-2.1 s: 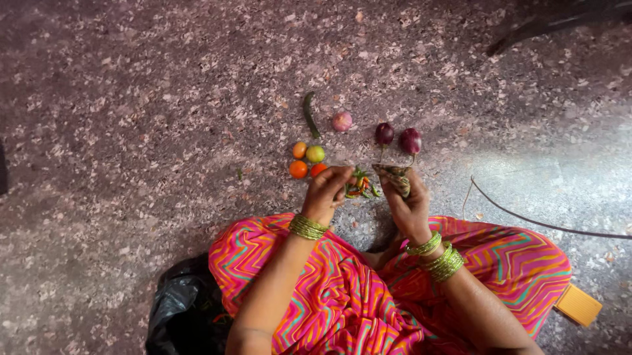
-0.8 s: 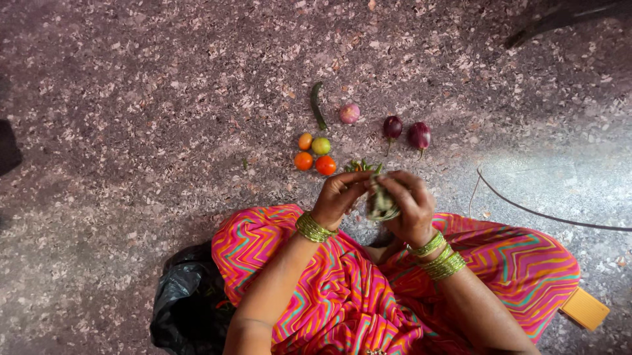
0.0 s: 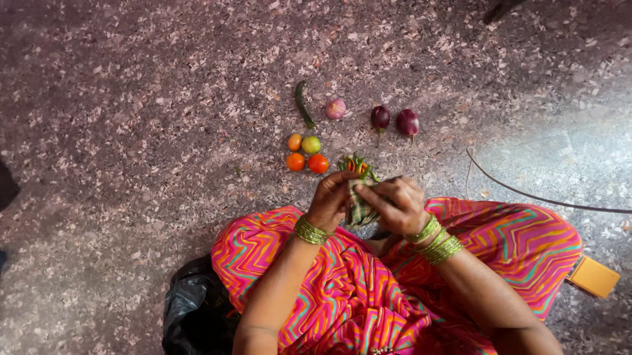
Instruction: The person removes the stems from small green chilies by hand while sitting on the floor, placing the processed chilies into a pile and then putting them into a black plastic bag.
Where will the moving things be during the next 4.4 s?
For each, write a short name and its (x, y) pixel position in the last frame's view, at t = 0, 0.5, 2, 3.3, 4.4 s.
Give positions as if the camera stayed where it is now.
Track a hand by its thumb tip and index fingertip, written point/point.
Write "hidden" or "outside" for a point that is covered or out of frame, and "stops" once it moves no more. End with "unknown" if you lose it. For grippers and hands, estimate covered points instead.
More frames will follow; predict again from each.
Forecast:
green checked cloth: (361, 204) (374, 196) (371, 184) (355, 193) (347, 190)
small handful of green chilies: (359, 179) hidden hidden (354, 164) hidden
left hand: (350, 183)/(359, 177) (354, 185)/(364, 180) (356, 179)/(359, 158) (351, 179)/(356, 160) (341, 177)/(349, 167)
right hand: (368, 210)/(360, 188) (378, 196)/(374, 175) (377, 187)/(373, 167) (373, 200)/(355, 175) (365, 188)/(348, 170)

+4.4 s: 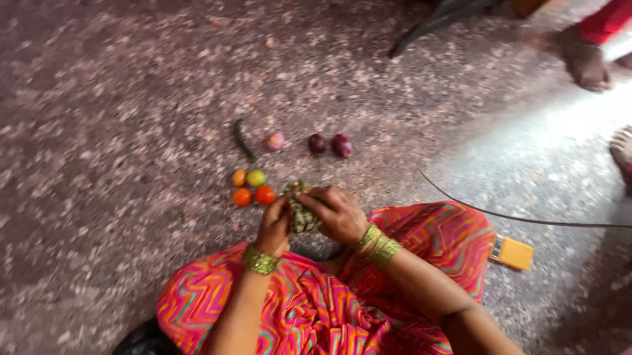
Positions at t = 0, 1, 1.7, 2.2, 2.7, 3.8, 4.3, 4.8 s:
green checked cloth: (301, 214) (289, 209) (307, 206) (308, 214) (317, 196) (308, 204) stops
small handful of green chilies: hidden hidden (294, 187) (288, 187) (303, 188) (308, 190) (303, 193) (301, 217)
left hand: (295, 204)/(302, 194) (272, 199)/(276, 189) (287, 191)/(294, 189) (285, 189)/(290, 186) (301, 195)/(306, 192) (303, 204)/(306, 195) (302, 204)/(306, 197) (298, 204)/(307, 208)
right hand: (318, 210)/(299, 196) (305, 219)/(292, 202) (311, 204)/(306, 207) (305, 224)/(300, 213) (323, 193)/(326, 186) (319, 208)/(305, 200) (322, 208)/(306, 199) (324, 202)/(309, 190)

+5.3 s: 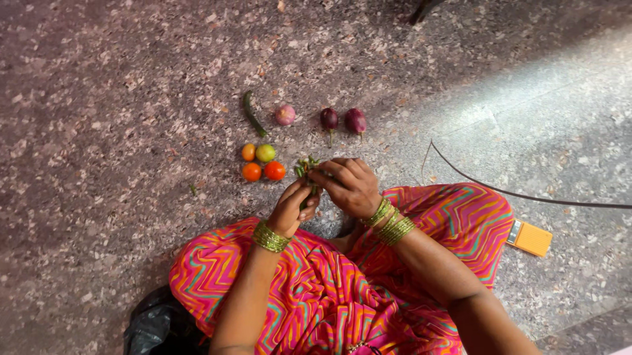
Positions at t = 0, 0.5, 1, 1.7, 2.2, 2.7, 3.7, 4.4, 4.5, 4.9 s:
green checked cloth: (314, 177) (312, 171) (321, 163) (302, 183) (302, 176) (302, 181) (309, 178) (308, 188) (309, 185) (314, 179)
small handful of green chilies: (307, 195) hidden hidden (298, 167) (304, 164) (310, 162) (318, 158) (321, 155) (321, 152) (322, 149)
left hand: (308, 182)/(317, 188) (306, 188)/(313, 186) (302, 187)/(306, 189) (292, 179)/(303, 177) (297, 173)/(305, 166) (302, 175)/(309, 175) (320, 175)/(329, 170) (319, 167)/(328, 159) stops
right hand: (325, 182)/(310, 171) (323, 178)/(310, 165) (326, 169)/(321, 157) (314, 197)/(300, 177) (321, 193)/(298, 172) (320, 187)/(304, 183) (321, 186)/(309, 177) (318, 193)/(306, 181) (320, 193)/(309, 180) (324, 183)/(314, 173)

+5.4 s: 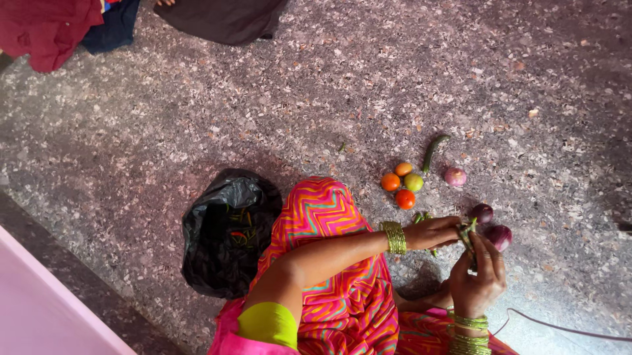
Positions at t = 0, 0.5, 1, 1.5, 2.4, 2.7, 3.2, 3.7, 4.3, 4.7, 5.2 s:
green checked cloth: (468, 242) (466, 238) (470, 232) (468, 213) (487, 210) (472, 209) (486, 214) (478, 213) (472, 215) (504, 209) (471, 219)
small handful of green chilies: (470, 226) (465, 226) (468, 221) (450, 206) (418, 210) (409, 211) (425, 207) hidden hidden hidden (455, 209)
left hand: (455, 234)/(464, 233) (452, 239)/(456, 235) (458, 251)/(459, 242) (446, 212)/(445, 210) (409, 184)/(408, 192) (404, 205)/(404, 196) (421, 201)/(430, 196) (424, 206)/(435, 198) (432, 191)/(436, 188) (449, 195)/(450, 195) (456, 213)/(459, 206)
right hand: (472, 247)/(474, 232) (468, 244)/(470, 231) (473, 241)/(476, 226) (476, 221)/(478, 206) (491, 227)/(499, 209) (477, 226)/(486, 209) (483, 231)/(497, 213) (476, 236)/(489, 215) (469, 232)/(480, 216) (504, 224)/(514, 212) (472, 221)/(484, 213)

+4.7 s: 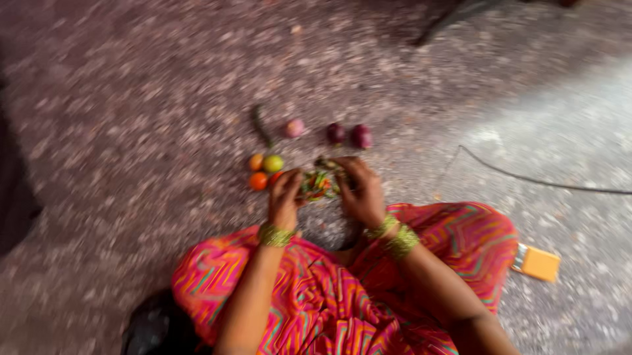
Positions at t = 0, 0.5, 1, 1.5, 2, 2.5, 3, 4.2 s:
green checked cloth: (328, 166) (326, 182) (335, 170) (311, 189) (310, 192) (313, 191) (314, 185) (320, 176)
small handful of green chilies: hidden (313, 180) (322, 182) (320, 169) (318, 169) (321, 177) stops
left hand: (297, 178)/(300, 172) (315, 184)/(313, 174) (321, 188)/(324, 184) (313, 186)/(318, 183) (310, 187)/(318, 180) (313, 188)/(314, 179) (309, 186)/(306, 185) (304, 179)/(313, 185)
right hand: (339, 176)/(335, 161) (324, 189)/(324, 174) (329, 179)/(334, 166) (327, 197)/(309, 186) (328, 203)/(308, 193) (327, 204)/(308, 196) (326, 198)/(310, 191) (335, 187)/(325, 177)

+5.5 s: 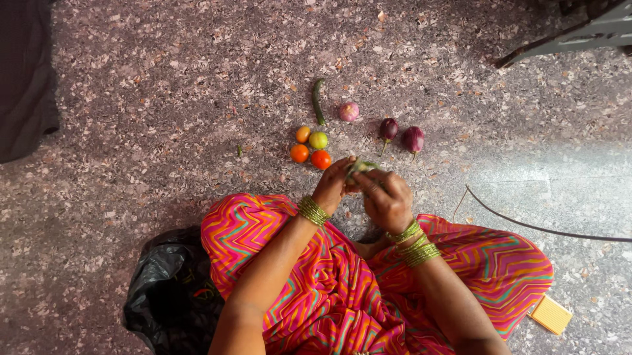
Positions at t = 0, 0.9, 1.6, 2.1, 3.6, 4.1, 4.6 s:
green checked cloth: (361, 170) (361, 166) (357, 177) (364, 172) (360, 164) (358, 172) (341, 180)
small handful of green chilies: (354, 164) (366, 155) (374, 164) (368, 158) (348, 164) (344, 168) hidden
left hand: (349, 163)/(359, 168) (355, 168)/(355, 168) (363, 182)/(362, 171) (358, 173)/(360, 170) (345, 163)/(346, 163) (341, 165)/(340, 166) (326, 157)/(326, 156)
right hand: (367, 193)/(353, 177) (370, 184)/(361, 170) (367, 190)/(360, 178) (369, 182)/(363, 168) (366, 181)/(360, 167) (367, 186)/(364, 168) (350, 195)/(340, 183)

